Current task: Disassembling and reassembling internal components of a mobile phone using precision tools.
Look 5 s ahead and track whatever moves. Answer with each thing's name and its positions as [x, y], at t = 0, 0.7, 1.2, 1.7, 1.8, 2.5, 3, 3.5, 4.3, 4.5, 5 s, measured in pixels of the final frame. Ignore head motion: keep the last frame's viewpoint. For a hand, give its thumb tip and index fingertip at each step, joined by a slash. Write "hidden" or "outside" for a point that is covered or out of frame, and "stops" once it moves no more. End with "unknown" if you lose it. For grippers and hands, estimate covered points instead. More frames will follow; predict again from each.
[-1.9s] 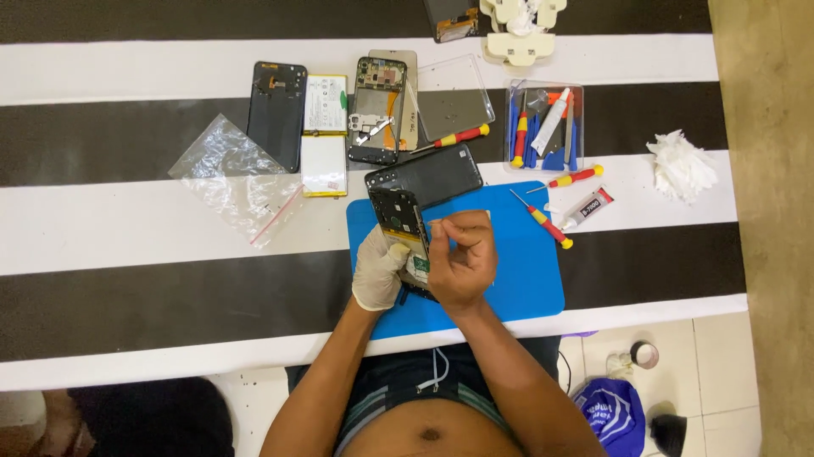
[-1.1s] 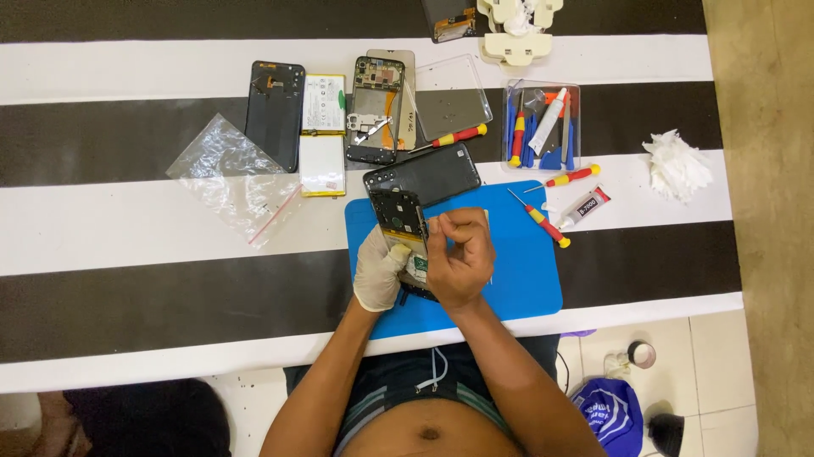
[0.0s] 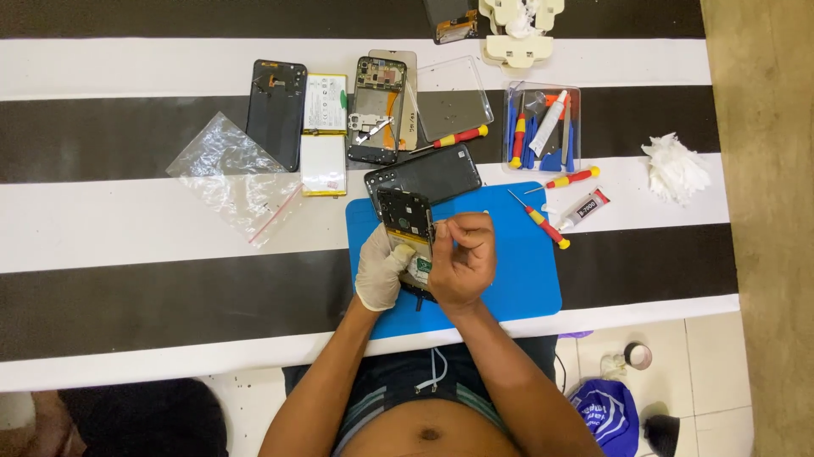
opened phone with exposed battery: [410, 241] [409, 241] [407, 242] [407, 241] [408, 239] [411, 237] [410, 236] [356, 270] [380, 272] [398, 271] [405, 275]
metal SIM ejector pin: [432, 225] [433, 223] [430, 224] [431, 224] [432, 222] [445, 228] hidden hidden [460, 241] stops
small black screwdriver: [418, 302] [418, 302] [418, 302] [418, 302] [418, 302] [418, 302] [418, 302] [418, 302] [432, 294] [445, 281] [455, 288]
left hand: [414, 245]/[416, 232] [411, 243]/[415, 230] [412, 242]/[413, 226] [412, 242]/[413, 226] [412, 242]/[412, 227] [412, 232]/[407, 218] [412, 233]/[406, 218] [369, 265]/[350, 251] [388, 273]/[371, 253] [406, 272]/[384, 250] [411, 273]/[377, 241]
right hand: [448, 222]/[444, 237] [445, 217]/[442, 240] [445, 221]/[445, 240] [449, 220]/[446, 241] [447, 220]/[445, 240] [460, 212]/[461, 215] [457, 215]/[458, 215] [455, 240]/[455, 237] [429, 299]/[421, 307] [442, 294]/[433, 296] [453, 302]/[447, 300]

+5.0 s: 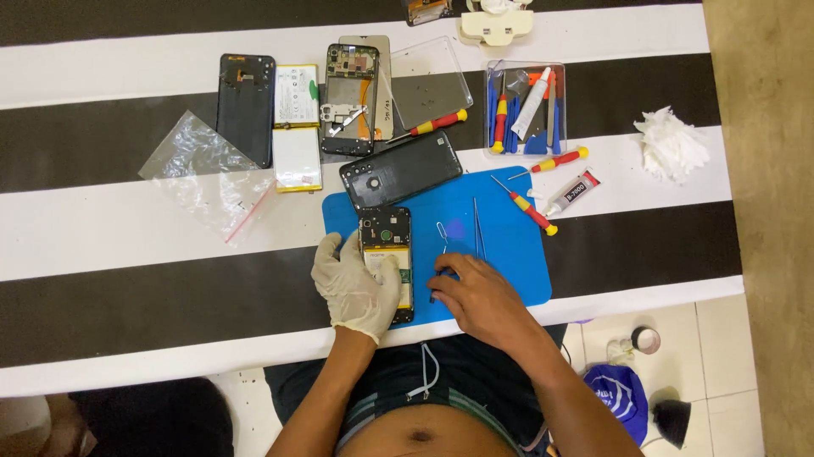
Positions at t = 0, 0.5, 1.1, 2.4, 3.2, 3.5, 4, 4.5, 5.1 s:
opened phone with exposed battery: [388, 264] [385, 260] [382, 248] [387, 278] [396, 278] [396, 277] [394, 273] [396, 268] [395, 265]
metal SIM ejector pin: [441, 231] [441, 231] hidden hidden [436, 269] [432, 265] [431, 263] [434, 257] [434, 253]
small black screwdriver: [438, 277] [418, 269] stops
left hand: [394, 262]/[358, 231] [395, 258]/[341, 216] [393, 280]/[364, 215] [376, 339]/[390, 246] [383, 347]/[390, 239] [385, 343]/[390, 241] [387, 337]/[385, 234] [396, 325]/[380, 234] [388, 316]/[381, 231]
right hand: [436, 291]/[430, 289] [449, 260]/[441, 250] [436, 231]/[434, 229] [424, 250]/[426, 232] [456, 271]/[465, 259] [453, 268]/[463, 261] [447, 265]/[460, 260] [444, 257]/[459, 257] [443, 247]/[453, 246]

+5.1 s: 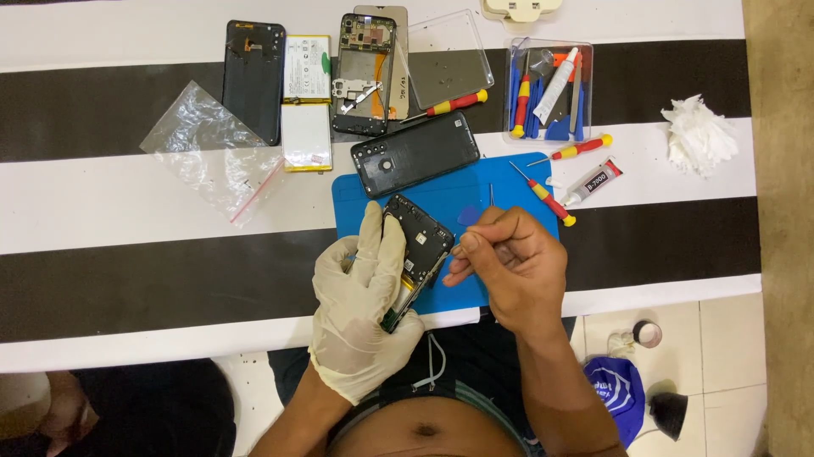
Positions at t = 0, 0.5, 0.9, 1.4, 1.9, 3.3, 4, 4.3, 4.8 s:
opened phone with exposed battery: [413, 260] [414, 256] [412, 254] [413, 251] [412, 252] [412, 253] [385, 241] [395, 235] [397, 245]
metal SIM ejector pin: [455, 250] [452, 251] [453, 252] [451, 249] [456, 249] [451, 247] [456, 219] [460, 207] [467, 187]
left hand: [403, 313]/[401, 225] [407, 304]/[399, 220] [404, 302]/[399, 218] [404, 303]/[398, 217] [403, 302]/[399, 216] [405, 301]/[399, 217] [397, 281]/[375, 210] [415, 265]/[384, 207] [421, 267]/[389, 215]
right hand: [465, 243]/[476, 242] [461, 251]/[479, 249] [461, 247]/[473, 244] [458, 246]/[473, 244] [467, 243]/[487, 244] [459, 240]/[479, 242] [468, 209]/[466, 199] [466, 192]/[462, 194] [531, 198]/[539, 187]

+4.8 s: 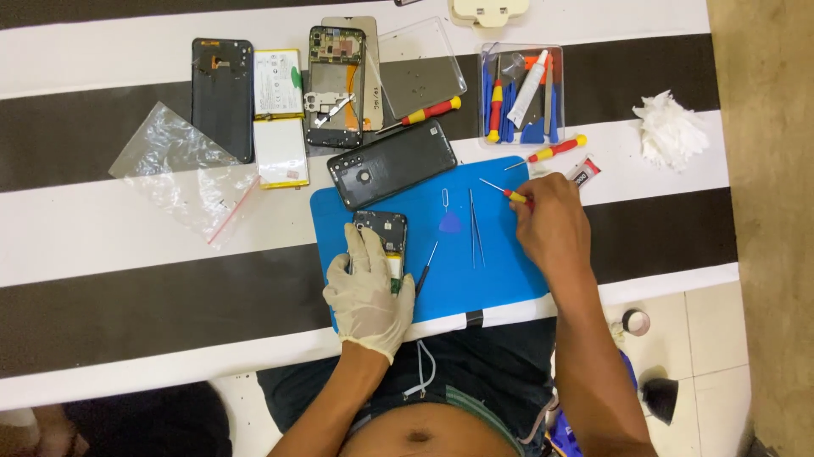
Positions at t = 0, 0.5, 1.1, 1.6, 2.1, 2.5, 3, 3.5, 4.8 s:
red and yellow screwdriver: [519, 198] [473, 242] [427, 235] [422, 238] [413, 243] [400, 240] [395, 245] [395, 242] [407, 237]
left hand: [407, 278]/[372, 228] [370, 256]/[360, 215] [395, 270]/[373, 215] [395, 270]/[373, 216] [395, 270]/[375, 214] [397, 269]/[376, 216] [389, 257]/[377, 204] [419, 255]/[417, 227] [365, 254]/[367, 236]
right hand: [513, 206]/[520, 195] [489, 252]/[481, 228] [430, 238]/[449, 204] [424, 237]/[439, 215] [415, 241]/[421, 228] [407, 239]/[404, 216] [395, 261]/[394, 228] [402, 242]/[395, 217] [420, 230]/[425, 212]

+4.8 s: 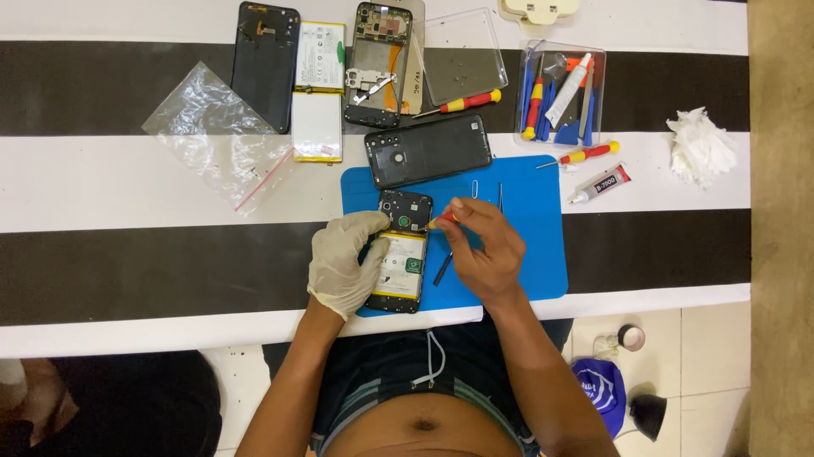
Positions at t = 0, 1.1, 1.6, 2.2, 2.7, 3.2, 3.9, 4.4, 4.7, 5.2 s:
red and yellow screwdriver: [444, 220] [419, 218] [415, 212] [416, 208] [419, 219] [420, 224] [408, 226] [391, 212] [389, 211] [398, 211]
left hand: [386, 237]/[390, 219] [435, 237]/[431, 216] [427, 226]/[428, 229] [422, 220]/[431, 223] [383, 220]/[388, 203] [382, 222]/[390, 198] [384, 222]/[404, 217] [405, 227]/[401, 215] [413, 238]/[403, 216] [401, 222]/[408, 218]
right hand: [445, 218]/[456, 199] [430, 220]/[409, 216] [418, 219]/[410, 212] [421, 215]/[413, 208] [419, 215]/[425, 199] [420, 215]/[422, 203] [415, 216]/[401, 218] [392, 219]/[380, 217] [395, 216]/[386, 216] [399, 215]/[387, 210]

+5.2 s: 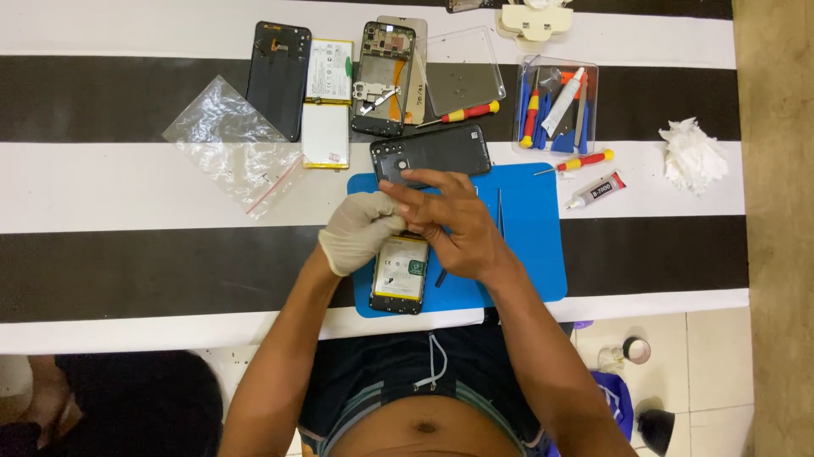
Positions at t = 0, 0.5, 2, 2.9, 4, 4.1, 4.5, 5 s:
red and yellow screwdriver: [402, 212] [399, 215] [403, 212] [428, 209] [392, 210] [391, 212] [377, 213] [374, 211]
left hand: [405, 226]/[411, 222] [412, 233]/[414, 213] [402, 228]/[409, 222] [320, 204]/[326, 202] [349, 206]/[361, 194] [368, 211]/[383, 195] [381, 223]/[385, 220] [376, 218]/[382, 199]
right hand: [404, 216]/[392, 211] [405, 220]/[391, 215] [407, 219]/[393, 214] [428, 205]/[432, 186] [389, 206]/[394, 204] [388, 209]/[393, 208] [382, 215]/[366, 229] [373, 221]/[360, 227]

